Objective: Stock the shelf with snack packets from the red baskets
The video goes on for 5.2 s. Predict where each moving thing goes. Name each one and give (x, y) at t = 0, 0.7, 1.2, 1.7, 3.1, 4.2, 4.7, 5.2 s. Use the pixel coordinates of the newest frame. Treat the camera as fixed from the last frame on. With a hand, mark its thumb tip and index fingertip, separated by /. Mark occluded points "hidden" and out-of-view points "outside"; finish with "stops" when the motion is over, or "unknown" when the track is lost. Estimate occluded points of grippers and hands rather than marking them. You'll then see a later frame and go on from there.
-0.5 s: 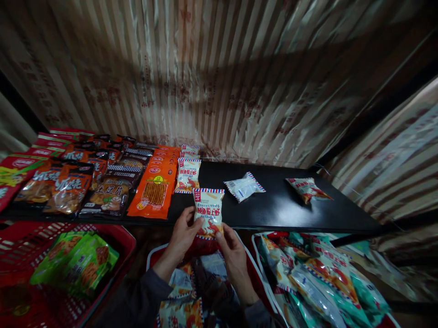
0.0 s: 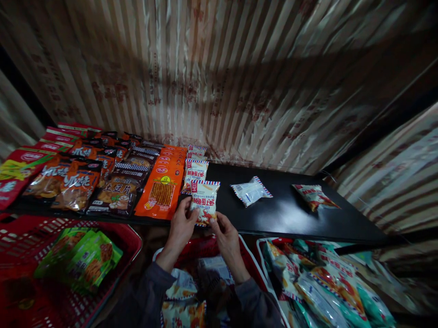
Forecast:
white snack packet with striped edges: (203, 201) (197, 191) (197, 189) (196, 188) (197, 187) (195, 193) stops
left hand: (197, 209)/(193, 198) (193, 206)/(189, 189) (192, 204)/(193, 188) (192, 204)/(193, 188) (194, 209)/(195, 189) (164, 199)/(162, 187) (154, 201)/(153, 191) (159, 202)/(157, 192)
right hand: (212, 219)/(210, 214) (205, 206)/(204, 205) (204, 204)/(203, 204) (205, 203)/(204, 202) (203, 198)/(206, 192) (183, 209)/(183, 196) (166, 196)/(171, 187) unknown

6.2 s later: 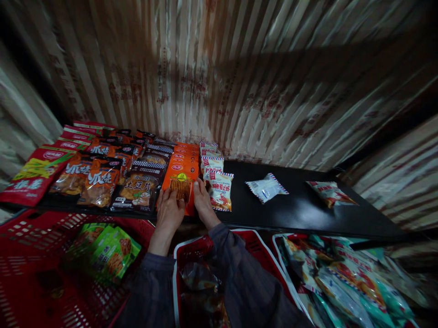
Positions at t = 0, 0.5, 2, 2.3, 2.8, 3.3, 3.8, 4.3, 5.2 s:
left hand: (179, 199)/(176, 191) (178, 199)/(174, 189) (179, 198)/(174, 189) (179, 198)/(174, 189) (178, 198)/(175, 189) (179, 198)/(175, 187) (177, 196)/(172, 185) stops
right hand: (196, 181)/(196, 177) (189, 182)/(194, 176) (189, 175)/(199, 169) (188, 177)/(198, 170) (188, 178)/(196, 171) stops

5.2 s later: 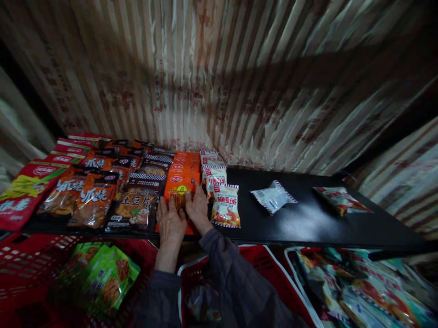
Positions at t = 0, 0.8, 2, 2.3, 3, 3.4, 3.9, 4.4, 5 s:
white snack packet with striped edges: (225, 205) (225, 205) (225, 205) (225, 205) (219, 202) (218, 203) (215, 200) stops
left hand: (178, 210)/(170, 197) (177, 210)/(171, 196) (233, 240)/(237, 231) (220, 228)/(219, 215) (214, 224)/(210, 207) (218, 220)/(210, 202) (216, 219)/(210, 200) (213, 218)/(209, 199) (212, 217)/(208, 200)
right hand: (190, 193)/(195, 183) (189, 196)/(195, 184) (247, 243)/(240, 225) (241, 220)/(241, 206) (230, 209)/(231, 196) (226, 197)/(229, 189) (222, 197)/(222, 189) stops

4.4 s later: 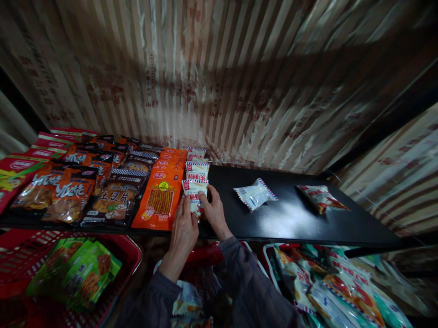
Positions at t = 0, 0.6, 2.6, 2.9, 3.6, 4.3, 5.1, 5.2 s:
white snack packet with striped edges: (195, 197) (194, 197) (200, 207) stops
white snack packet with striped edges: (187, 299) (187, 299) (187, 299) (182, 290) (201, 291) (230, 283) (232, 260) (229, 258)
left hand: (191, 214)/(189, 195) (190, 213)/(188, 195) (195, 300)/(197, 301) (196, 286)/(200, 280) (199, 271)/(203, 267) (219, 261)/(217, 249) (207, 233)/(201, 230) (205, 230)/(200, 230)
right hand: (202, 192)/(205, 185) (203, 192)/(206, 186) (211, 301)/(196, 289) unknown

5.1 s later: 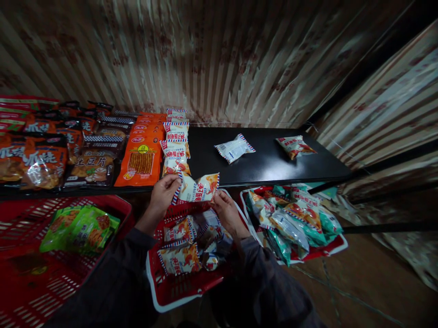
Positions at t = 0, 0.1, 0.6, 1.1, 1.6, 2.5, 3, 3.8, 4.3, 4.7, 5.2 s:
white snack packet with striped edges: (196, 189) (195, 188) (194, 190) (197, 191) (204, 184) (200, 180) (195, 184) (198, 181) (197, 180) (194, 181) (202, 177)
left hand: (184, 180)/(181, 180) (182, 178)/(180, 180) (181, 180)/(175, 182) (182, 180)/(175, 182) (182, 180)/(181, 182) (178, 175)/(174, 180) (172, 170)/(168, 176) (192, 182)/(190, 172) (194, 185)/(190, 172) (193, 184)/(189, 171) (195, 187)/(189, 169)

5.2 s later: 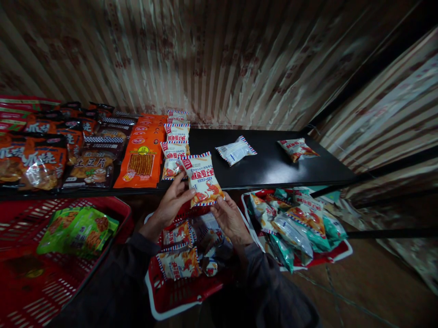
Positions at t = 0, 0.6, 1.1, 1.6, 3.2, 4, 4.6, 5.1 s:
white snack packet with striped edges: (203, 179) (203, 180) (209, 178) (209, 180) (216, 206) (218, 204) (216, 187) (210, 181)
left hand: (196, 189)/(189, 171) (198, 191)/(187, 169) (202, 189)/(191, 171) (201, 186)/(195, 172) (215, 217)/(220, 198) (213, 218)/(220, 211) (208, 205)/(212, 198) (208, 201)/(210, 194)
right hand: (217, 198)/(220, 197) (217, 198)/(218, 197) (219, 201)/(220, 204) (216, 205)/(215, 206) (230, 187)/(229, 188) (234, 187)/(234, 187) (234, 185)/(225, 182) (219, 197)/(216, 185)

